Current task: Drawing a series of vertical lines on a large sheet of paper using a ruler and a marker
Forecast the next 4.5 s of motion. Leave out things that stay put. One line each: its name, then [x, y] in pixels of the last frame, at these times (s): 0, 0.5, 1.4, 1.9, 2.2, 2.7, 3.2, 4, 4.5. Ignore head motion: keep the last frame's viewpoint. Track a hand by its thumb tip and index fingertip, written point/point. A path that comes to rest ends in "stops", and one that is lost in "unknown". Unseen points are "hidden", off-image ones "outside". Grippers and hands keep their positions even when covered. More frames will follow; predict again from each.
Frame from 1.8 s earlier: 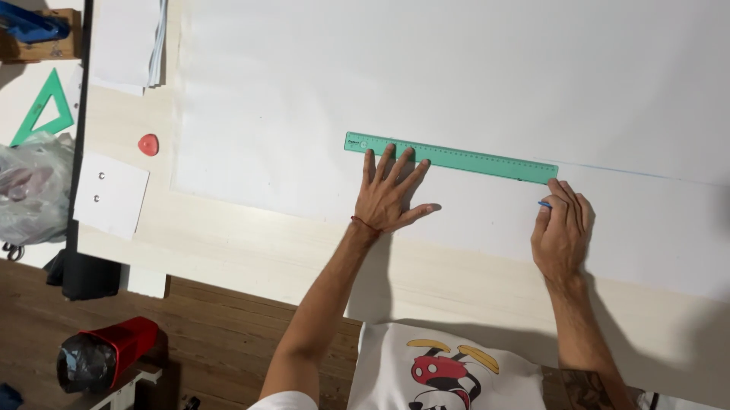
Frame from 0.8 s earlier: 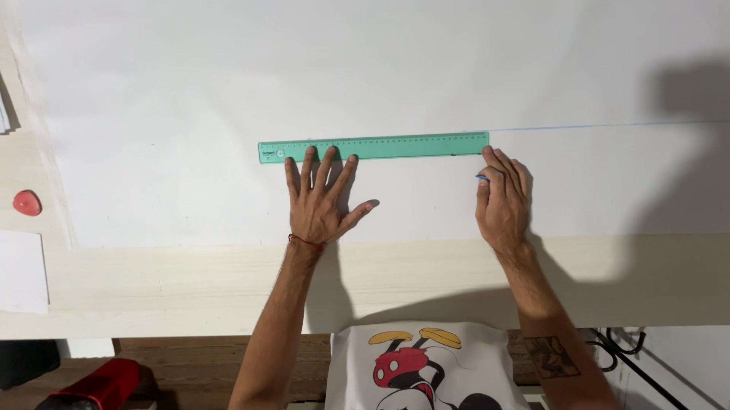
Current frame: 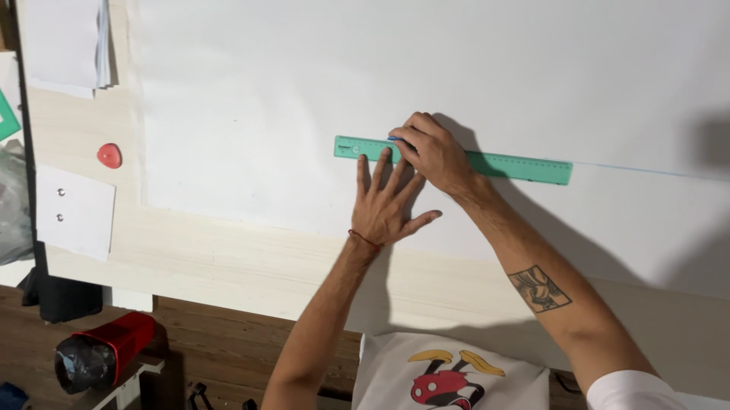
green plastic ruler: [453, 161] [451, 159] [444, 160] [400, 201] [363, 194] [330, 152] [329, 145] [329, 142] [318, 141]
blue marking chalk: [395, 138] [473, 162] [638, 212] [489, 233] [450, 228] [411, 194] [412, 191] [410, 187] [394, 156]
left hand: [441, 216]/[429, 169] [440, 217]/[429, 169] [437, 212]/[426, 165] [394, 237]/[379, 203] [352, 228]/[340, 193] [302, 201]/[296, 155] [301, 200]/[293, 149] [302, 191]/[294, 145] [296, 194]/[286, 145]
right hand: [393, 142]/[390, 134] [395, 149]/[400, 150] [630, 212]/[633, 206] [491, 235]/[489, 232] [451, 230]/[449, 228] [410, 195]/[410, 194] [410, 191]/[409, 186] [408, 186]/[410, 184] [393, 156]/[397, 149]

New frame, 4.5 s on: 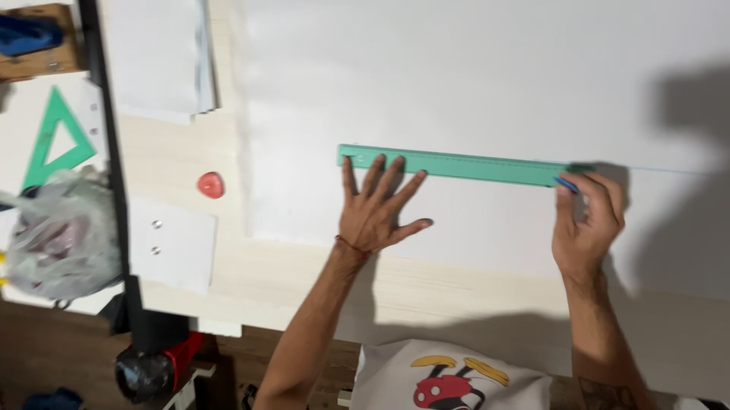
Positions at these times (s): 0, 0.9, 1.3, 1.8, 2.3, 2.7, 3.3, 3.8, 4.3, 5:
green plastic ruler: [463, 166] [463, 166] [460, 165] [464, 169] [427, 198] [376, 171] [365, 156] [365, 154] [364, 151] [358, 148]
blue marking chalk: [566, 184] hidden hidden [620, 176] [522, 238] [466, 211] [457, 200] [461, 200] [323, 135] hidden
left hand: [434, 225]/[424, 172] [432, 222]/[423, 173] [435, 224]/[427, 171] [437, 228]/[432, 178] [400, 242]/[386, 201] [348, 215]/[334, 173] [340, 207]/[323, 161] [344, 205]/[331, 160] [338, 203]/[323, 155] [336, 199]/[322, 155]
right hand: [566, 185]/[566, 175] [370, 149]/[375, 149] [471, 158]/[472, 154] [608, 178]/[615, 170] [519, 239]/[519, 236] [464, 211]/[464, 211] [454, 199]/[454, 197] [457, 197]/[457, 195] [321, 140]/[314, 127] [283, 141]/[292, 137]

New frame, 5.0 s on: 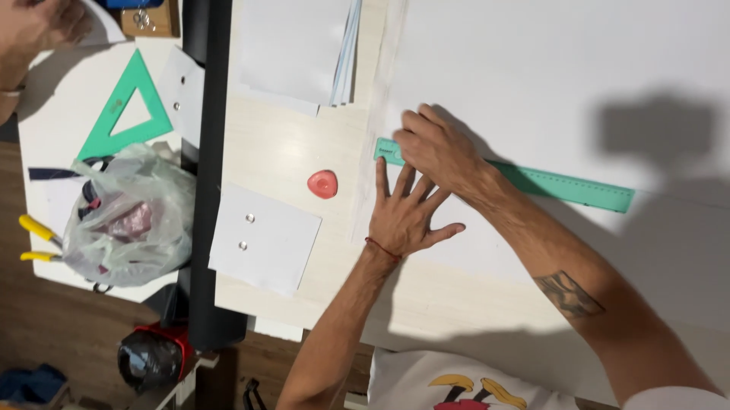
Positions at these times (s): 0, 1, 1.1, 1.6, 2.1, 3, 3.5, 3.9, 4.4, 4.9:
green plastic ruler: [504, 175] [490, 271] [487, 265] outside outside outside outside outside outside outside
blue marking chalk: hidden [539, 339] [539, 356] outside outside hidden hidden hidden outside outside
left hand: [466, 225]/[459, 177] [404, 260]/[412, 234] [403, 259]/[405, 237] [643, 340]/[646, 334] outside outside outside outside outside outside
right hand: [398, 153]/[409, 150] [534, 347]/[533, 333] [538, 364]/[535, 354] outside outside outside outside outside outside outside

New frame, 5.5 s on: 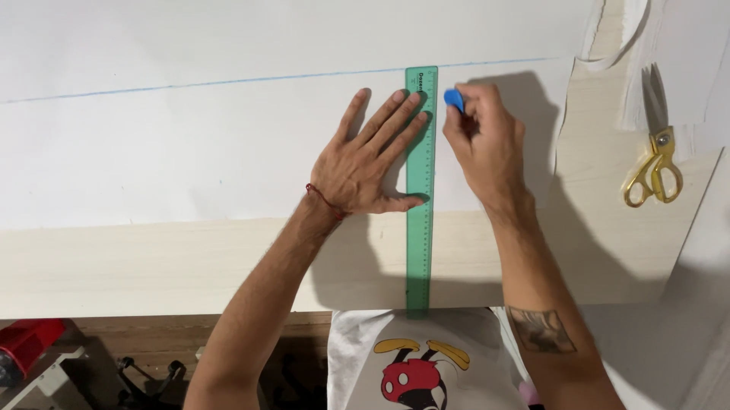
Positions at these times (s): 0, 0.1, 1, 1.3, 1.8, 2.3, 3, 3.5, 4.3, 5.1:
green plastic ruler: [420, 195] [415, 197] [405, 200] [398, 228] [311, 275] [284, 274] outside outside [285, 252] [298, 205]
blue marking chalk: [454, 99] [448, 82] [438, 221] [468, 248] [343, 326] [340, 305] [346, 270] [339, 252] [330, 276] [328, 269]
left hand: [428, 204]/[426, 112] [428, 204]/[426, 112] [426, 209]/[425, 114] [417, 216]/[410, 125] [321, 240]/[290, 160] [308, 220]/[299, 148] outside outside [311, 207]/[292, 138] [316, 218]/[315, 119]
right hand: [453, 110]/[458, 94] [448, 90]/[453, 80] [436, 220]/[437, 213] [464, 257]/[471, 242] [347, 326]/[347, 313] [338, 310]/[334, 291] [346, 281]/[337, 254] [339, 261]/[330, 237] [324, 284]/[330, 272] [330, 275]/[333, 270]

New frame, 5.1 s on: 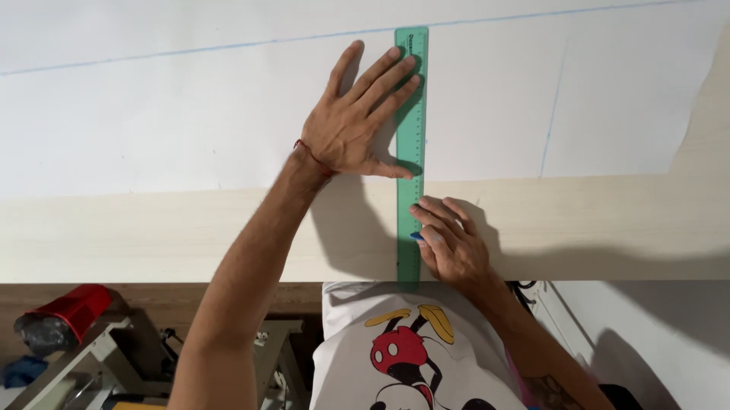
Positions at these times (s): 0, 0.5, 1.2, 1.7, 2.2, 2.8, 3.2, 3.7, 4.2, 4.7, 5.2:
green plastic ruler: [409, 164] [406, 161] [404, 162] [398, 161] [391, 157] [383, 188] [305, 220] [277, 195] [279, 181] [282, 178] [254, 180]
blue marking chalk: [417, 236] [415, 236] [415, 240] [448, 45] [429, 33] [453, 230] [345, 293] [319, 275] [317, 273] [321, 270] [341, 150]
left hand: [416, 181]/[419, 76] [415, 180]/[417, 77] [413, 183]/[414, 79] [411, 179]/[414, 75] [414, 180]/[414, 76] [400, 195]/[399, 91] [317, 209]/[281, 121] [302, 192]/[283, 100] [301, 182]/[284, 94] [298, 183]/[284, 92] [296, 182]/[278, 94]
right hand: [421, 241]/[422, 236] [420, 242]/[420, 237] [419, 243]/[421, 237] [450, 56]/[452, 36] [433, 43]/[427, 25] [451, 238]/[455, 226] [352, 291]/[348, 284] [320, 277]/[321, 267] [319, 275]/[323, 266] [328, 266]/[326, 266] [332, 162]/[342, 153]

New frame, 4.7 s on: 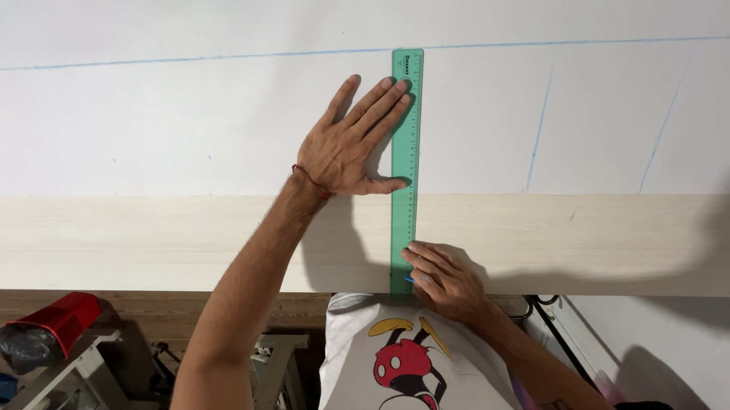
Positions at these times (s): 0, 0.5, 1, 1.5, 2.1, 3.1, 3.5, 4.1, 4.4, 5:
green plastic ruler: [405, 181] [399, 182] [398, 175] [398, 175] [399, 189] [363, 209] [306, 221] [297, 194] [298, 186] [296, 182]
blue marking chalk: [408, 278] [454, 156] [429, 53] [419, 170] [440, 69] [418, 251] [341, 305] [309, 276] stops
left hand: [412, 187]/[409, 96] [408, 186]/[407, 97] [409, 181]/[407, 93] [407, 181]/[407, 94] [408, 191]/[409, 96] [367, 205]/[350, 122] [308, 216]/[286, 137] [296, 202]/[289, 113] [293, 197]/[290, 107] [289, 190]/[284, 107]
right hand: [415, 274]/[415, 274] [444, 168]/[454, 160] [429, 56]/[431, 41] [417, 170]/[419, 161] [435, 73]/[442, 59] [417, 261]/[416, 247] [342, 302]/[345, 292] [310, 277]/[312, 268] stops

